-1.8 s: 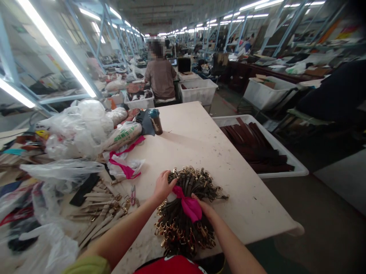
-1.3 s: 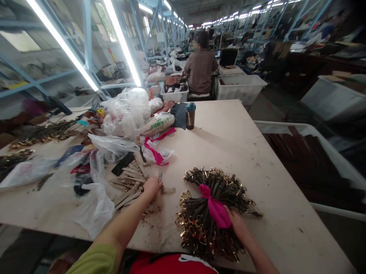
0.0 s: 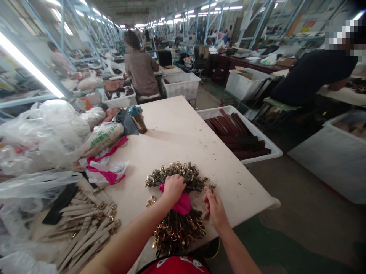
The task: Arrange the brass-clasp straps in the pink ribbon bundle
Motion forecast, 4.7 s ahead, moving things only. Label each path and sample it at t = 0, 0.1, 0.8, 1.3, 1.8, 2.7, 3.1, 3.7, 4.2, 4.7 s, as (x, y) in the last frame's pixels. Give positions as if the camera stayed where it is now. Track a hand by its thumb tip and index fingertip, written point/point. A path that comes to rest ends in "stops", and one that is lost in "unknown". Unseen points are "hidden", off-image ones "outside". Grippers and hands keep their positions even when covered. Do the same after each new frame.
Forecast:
small pink-handled thread snips: (206, 199) (206, 201) (202, 188) (193, 191) (192, 191) (195, 192) (196, 191) (191, 191) (191, 188) (197, 186)
left hand: (185, 184)/(183, 183) (186, 183)/(185, 183) (188, 192)/(189, 191) (189, 192)/(188, 191) (189, 192)/(188, 192) (188, 192)/(187, 192) (188, 192)/(187, 192) (188, 192)/(188, 191) (189, 192)/(187, 191) (188, 188)/(189, 188)
right hand: (209, 191)/(204, 189) (208, 190)/(202, 191) (206, 191)/(203, 189) (201, 195)/(200, 188) (200, 195)/(199, 190) (199, 192)/(198, 191) (198, 193)/(200, 190) (200, 194)/(200, 191) (196, 190)/(197, 188) (196, 187)/(197, 183)

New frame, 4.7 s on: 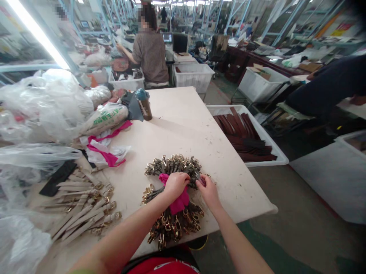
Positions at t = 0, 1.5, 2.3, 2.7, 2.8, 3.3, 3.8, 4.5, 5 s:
small pink-handled thread snips: (202, 180) (196, 183) (193, 180) (194, 179) (208, 182) hidden hidden hidden (202, 201)
left hand: (189, 182)/(190, 181) (187, 175)/(188, 178) (187, 173)/(187, 176) (186, 174)/(187, 177) (195, 193)/(194, 197) (172, 184)/(172, 175) (170, 189)/(168, 191) (169, 188)/(167, 189) (190, 194)/(189, 194)
right hand: (198, 181)/(198, 178) (196, 187)/(197, 181) (193, 183)/(193, 178) (196, 182)/(195, 180) (208, 184)/(207, 181) unknown

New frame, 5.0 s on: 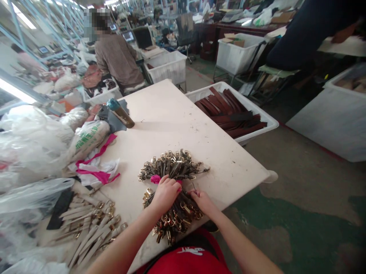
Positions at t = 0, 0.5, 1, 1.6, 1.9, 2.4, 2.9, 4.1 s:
small pink-handled thread snips: (196, 191) (193, 196) (191, 194) (194, 187) (192, 200) (188, 196) (192, 195) hidden
left hand: (179, 189)/(179, 189) (178, 194)/(184, 192) (173, 199)/(177, 201) (180, 198)/(181, 198) (177, 198)/(181, 198) (178, 197)/(182, 197) (180, 196)/(186, 194) unknown
right hand: (191, 192)/(188, 195) (189, 198)/(185, 200) (188, 199)/(188, 197) (194, 190)/(193, 191) (193, 204)/(190, 203) (187, 201)/(189, 202) (190, 200)/(190, 202) (191, 203)/(183, 199)

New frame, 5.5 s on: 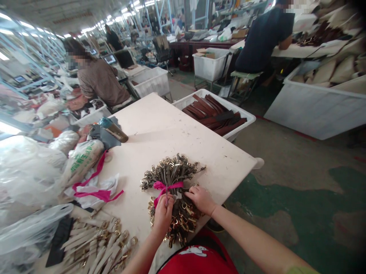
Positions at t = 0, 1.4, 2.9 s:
small pink-handled thread snips: (166, 199) (169, 202) (160, 211)
left hand: (171, 199)/(174, 199) (172, 200)/(175, 201) (164, 208)/(167, 208)
right hand: (189, 197)/(186, 195) (194, 208)/(193, 207) (193, 202)/(191, 203)

